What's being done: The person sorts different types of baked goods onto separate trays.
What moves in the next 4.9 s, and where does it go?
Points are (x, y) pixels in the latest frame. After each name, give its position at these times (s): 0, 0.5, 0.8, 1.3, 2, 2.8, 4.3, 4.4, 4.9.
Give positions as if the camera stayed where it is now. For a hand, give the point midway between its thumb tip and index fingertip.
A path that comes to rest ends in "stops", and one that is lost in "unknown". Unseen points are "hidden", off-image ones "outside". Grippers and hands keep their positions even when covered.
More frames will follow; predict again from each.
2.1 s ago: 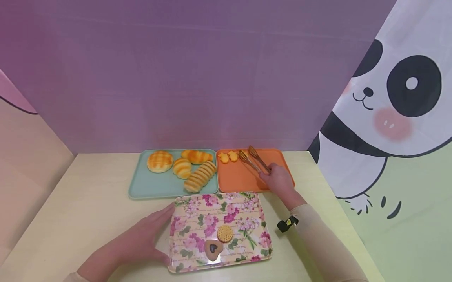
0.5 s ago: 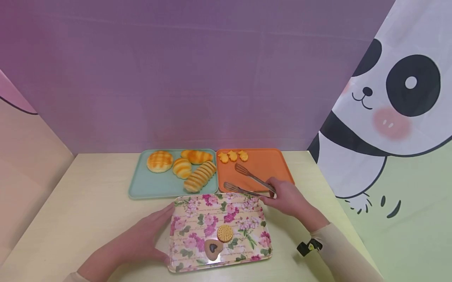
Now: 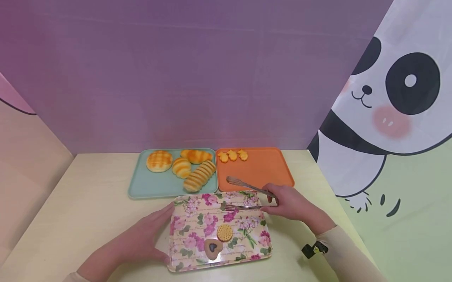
metal tongs: (249, 197) (251, 211) (250, 218) (249, 222) (249, 223) (252, 201) (267, 166) (268, 165) (268, 160)
round yellow biscuit: (225, 233) (225, 233) (225, 233) (225, 233) (225, 232) (226, 202) (249, 159) (250, 158) (253, 155)
right hand: (255, 200) (254, 209) (254, 213) (254, 217) (254, 219) (256, 203) (269, 174) (269, 171) (270, 167)

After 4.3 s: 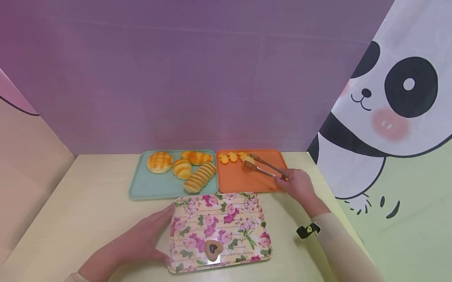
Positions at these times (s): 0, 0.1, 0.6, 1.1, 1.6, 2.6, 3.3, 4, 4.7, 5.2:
metal tongs: (267, 168) (268, 167) (269, 162) (268, 161) (268, 161) (269, 162) (262, 175) (251, 192) (243, 219) (240, 232)
right hand: (269, 176) (269, 173) (270, 169) (270, 170) (270, 173) (271, 171) (264, 181) (256, 197) (247, 219) (244, 227)

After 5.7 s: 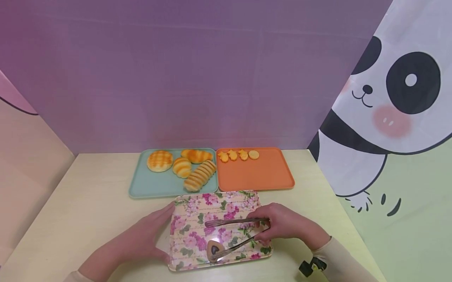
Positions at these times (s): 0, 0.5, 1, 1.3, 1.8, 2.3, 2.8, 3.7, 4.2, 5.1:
metal tongs: (239, 233) (239, 237) (238, 231) (238, 228) (239, 226) (238, 228) (239, 225) (254, 190) (268, 174) (284, 159)
brown heart-shaped cookie: (215, 250) (215, 250) (214, 240) (213, 235) (213, 232) (213, 235) (213, 232) (228, 193) (246, 173) (268, 155)
right hand: (243, 230) (243, 229) (243, 226) (243, 224) (243, 223) (243, 225) (243, 222) (256, 194) (269, 179) (284, 166)

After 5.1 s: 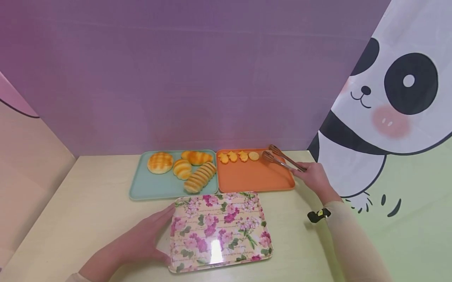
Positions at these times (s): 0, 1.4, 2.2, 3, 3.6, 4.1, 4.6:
metal tongs: (284, 160) (280, 161) (279, 161) (293, 164) (307, 173) (310, 176) (309, 178)
right hand: (284, 167) (279, 169) (279, 170) (292, 173) (306, 182) (309, 184) (307, 187)

